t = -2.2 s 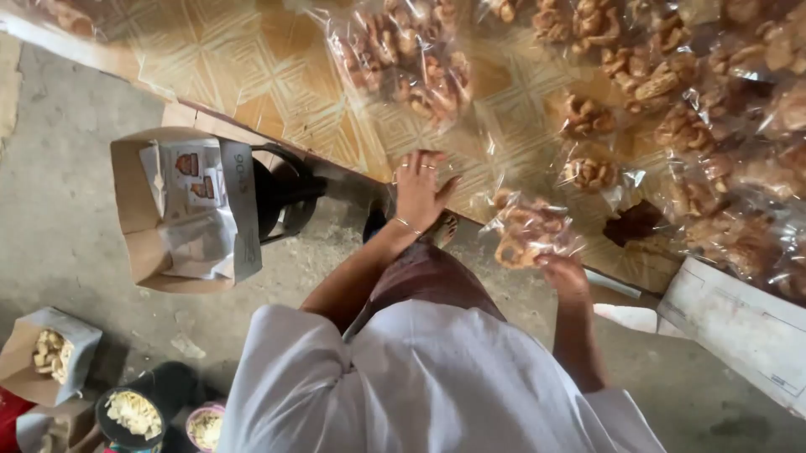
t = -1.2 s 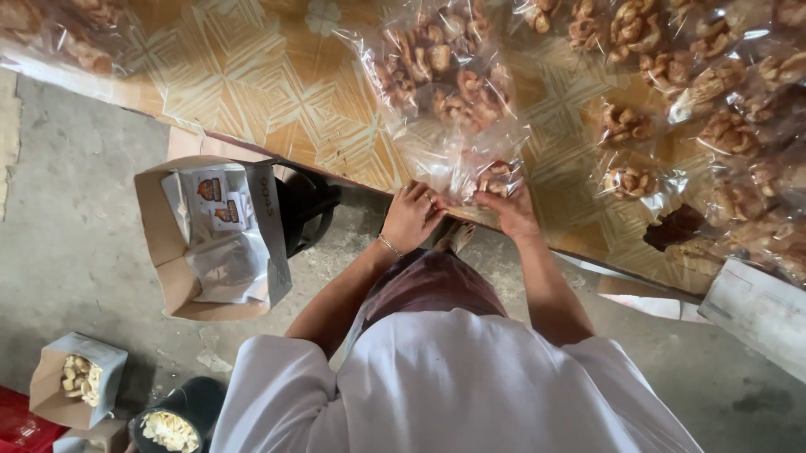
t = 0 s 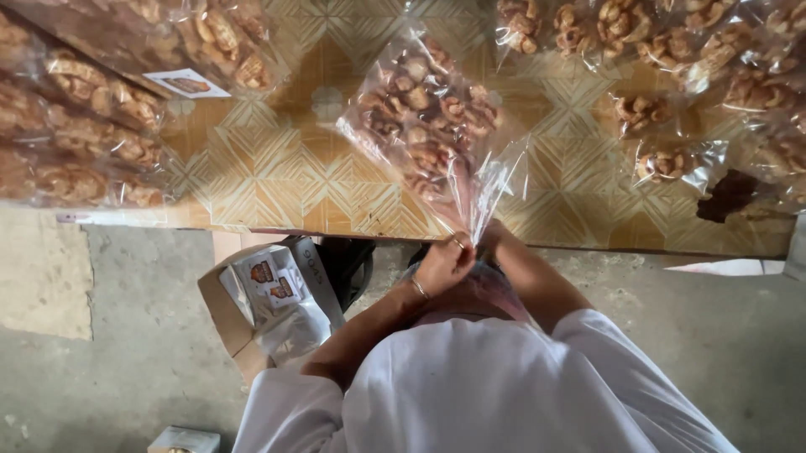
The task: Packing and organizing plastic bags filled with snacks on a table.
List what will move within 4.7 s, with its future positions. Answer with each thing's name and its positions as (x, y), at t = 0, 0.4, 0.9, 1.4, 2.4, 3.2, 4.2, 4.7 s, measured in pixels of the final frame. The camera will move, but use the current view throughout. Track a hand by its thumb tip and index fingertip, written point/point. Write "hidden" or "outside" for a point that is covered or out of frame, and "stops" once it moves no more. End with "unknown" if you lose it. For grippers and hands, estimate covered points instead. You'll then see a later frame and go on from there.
small clear snack packet: (435, 164) (408, 162) hidden hidden hidden hidden hidden hidden
small clear snack packet: (519, 25) (519, 25) (519, 25) (530, 44) (610, 150) (650, 141) (626, 142) (616, 152)
left hand: (474, 253)/(469, 250) (492, 179)/(491, 169) (498, 159)/(510, 119) (533, 44)/(516, 7) (646, 115)/(619, 115) (721, 135)/(659, 115) (671, 129)/(650, 111) (635, 119)/(623, 133)
right hand: (471, 166)/(457, 142) (424, 179)/(437, 153) (565, 190)/(620, 161) (576, 81)/(567, 37) (658, 137)/(675, 130) (697, 149)/(707, 144) (673, 120)/(667, 131) (651, 159)/(657, 144)

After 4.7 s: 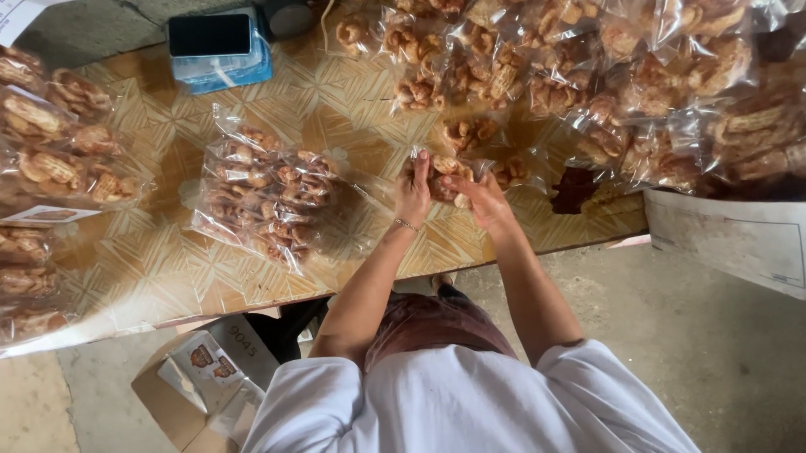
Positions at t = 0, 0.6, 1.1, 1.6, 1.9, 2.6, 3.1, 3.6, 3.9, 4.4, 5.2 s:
large clear bag of snack packets: (270, 199) (270, 199) (270, 199) (270, 199) (270, 199) (289, 203) (300, 195) (296, 196) (291, 197) (303, 204) (303, 204)
small clear snack packet: (447, 177) (472, 168) (482, 169) (502, 207) (444, 269) (368, 216) (366, 215) (379, 224) hidden hidden hidden
bunch of small snack packets: hidden hidden hidden hidden hidden hidden hidden hidden hidden (639, 25) (607, 36)
left hand: (426, 154)/(435, 163) (437, 118)/(425, 89) (424, 124)/(416, 111) (425, 220)/(395, 168) (369, 226)/(383, 202) (396, 244)/(387, 243) (348, 247)/(379, 183) (366, 246)/(386, 191) (401, 241)/(412, 209) (730, 48)/(688, 58) (683, 118)/(680, 115)
right hand: (449, 186)/(458, 169) (474, 182)/(493, 156) (495, 165)/(486, 158) (520, 197)/(514, 195) (462, 263)/(457, 252) (367, 231)/(371, 205) (349, 232)/(356, 207) (374, 224)/(377, 199) (448, 248)/(454, 220) (621, 237)/(624, 224) (695, 187)/(687, 185)

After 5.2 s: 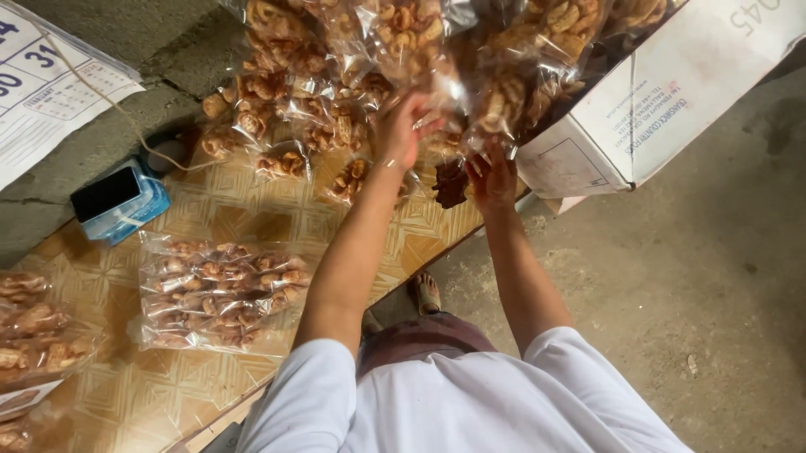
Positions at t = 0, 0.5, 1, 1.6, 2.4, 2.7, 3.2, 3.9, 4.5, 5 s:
small clear snack packet: (366, 202) (366, 202) (366, 202) (366, 202) (344, 247) (354, 240) (363, 257) (394, 246) (397, 236) (383, 255)
bunch of small snack packets: (409, 57) (408, 136) (370, 175) (311, 192) stops
small clear snack packet: hidden hidden hidden (412, 182) (417, 209) (372, 167) hidden hidden hidden hidden
left hand: (426, 98)/(426, 97) (419, 200)/(431, 203) (377, 179)/(396, 179) (393, 216)/(411, 225) (340, 247)/(351, 258) (347, 255)/(351, 250) (365, 262)/(357, 263) (385, 249)/(381, 242) (388, 241)/(381, 230) (388, 238)/(383, 225)
right hand: (491, 138)/(494, 139) (493, 140)/(492, 142) (498, 169)/(499, 170) (475, 176)/(473, 178) (427, 230)/(416, 210) (385, 149)/(391, 131) (405, 226)/(386, 197) (418, 203)/(421, 216) (421, 208)/(398, 213) (401, 258)/(386, 242)

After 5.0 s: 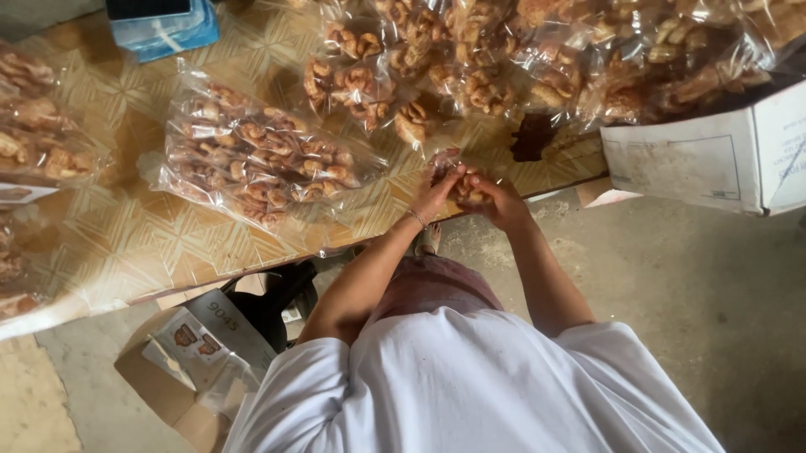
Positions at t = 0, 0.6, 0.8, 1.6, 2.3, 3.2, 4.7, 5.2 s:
large clear bag of snack packets: (258, 157) (258, 157) (258, 157) (258, 157) (272, 178) (257, 182) (257, 175) (241, 177)
small clear snack packet: (461, 184) (479, 176) (477, 174) (401, 243) (327, 244) (290, 264) hidden hidden
small clear snack packet: (412, 122) (423, 127) (427, 135) hidden hidden hidden hidden hidden
left hand: (473, 168)/(466, 151) (444, 142)/(410, 118) (446, 146)/(427, 128) (365, 221)/(350, 209) (303, 245)/(302, 243) (342, 263)/(336, 258) (327, 167)/(315, 134) (326, 156)/(309, 124)
right hand: (478, 194)/(461, 172) (497, 169)/(485, 168) (486, 185)/(486, 173) (425, 224)/(419, 206) (360, 237)/(350, 204) (319, 259)/(311, 217) (346, 179)/(346, 162) (348, 176)/(341, 148)

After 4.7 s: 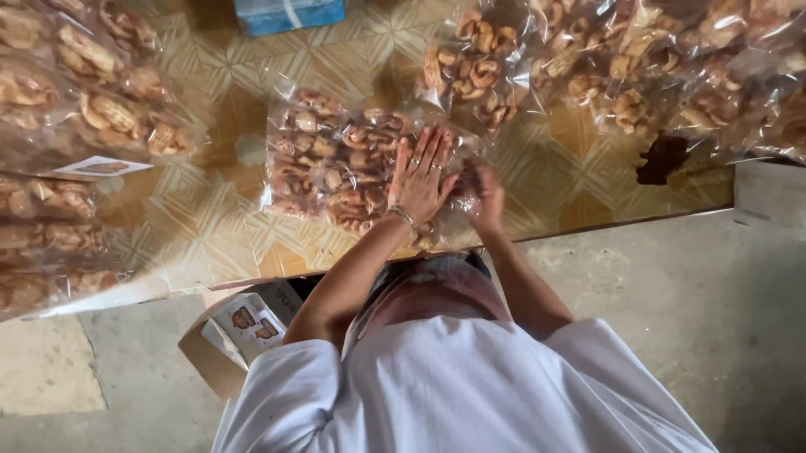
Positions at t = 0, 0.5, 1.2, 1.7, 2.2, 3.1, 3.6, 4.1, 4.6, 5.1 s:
large clear bag of snack packets: (365, 166) (349, 168) (342, 153) (342, 153) (342, 153) (342, 153) (342, 153) (357, 149) (381, 163) (378, 164)
white printed label card: (243, 318) (243, 318) (243, 318) (243, 318) (234, 315) (352, 281) (499, 239) (489, 202) (519, 197) (519, 197)
left hand: (459, 170)/(449, 132) (456, 157)/(442, 121) (446, 154)/(436, 119) (242, 312)/(235, 307) (247, 311)/(220, 322) (341, 305)/(337, 301) (475, 232)/(473, 229) (459, 223)/(456, 224) (497, 214)/(499, 208) (520, 139)/(481, 99)
right hand: (464, 181)/(468, 163) (467, 178)/(468, 148) (424, 213)/(412, 215) (454, 243)/(452, 230) (452, 252)/(452, 241) (335, 316)/(275, 308) (503, 209)/(506, 198) (464, 177)/(473, 177) (507, 154)/(513, 153) (527, 110)/(537, 116)

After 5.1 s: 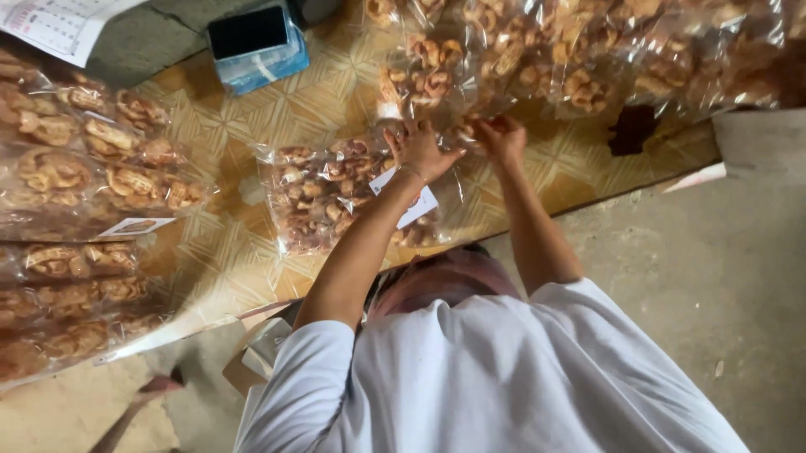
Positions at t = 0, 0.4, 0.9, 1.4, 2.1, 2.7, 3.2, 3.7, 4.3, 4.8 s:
large clear bag of snack packets: (346, 195) (346, 200) (331, 200) (325, 199) (328, 198) (314, 197) (316, 221) (273, 295) (251, 270) (235, 294)
white printed label card: (409, 199) (409, 199) (409, 199) (409, 199) (409, 199) (409, 199) (328, 244) hidden hidden hidden
small clear snack packet: (428, 86) (428, 86) (428, 86) (412, 104) (435, 214) (400, 225) hidden hidden hidden hidden
left hand: (467, 151)/(428, 123) (428, 147)/(429, 148) (423, 165)/(422, 139) (420, 146)/(412, 125) (408, 161)/(418, 143) (430, 152)/(399, 113) (374, 121)/(376, 122) (232, 181)/(251, 168) (295, 210)/(281, 186) (374, 265)/(363, 235)
right hand: (477, 122)/(489, 126) (450, 189)/(453, 184) (423, 174)/(424, 168) (426, 108)/(411, 83) (433, 218)/(444, 203) (386, 243)/(419, 194) (384, 228)/(386, 192) (357, 301)/(324, 265) (302, 203)/(266, 177) (302, 226)/(268, 184)

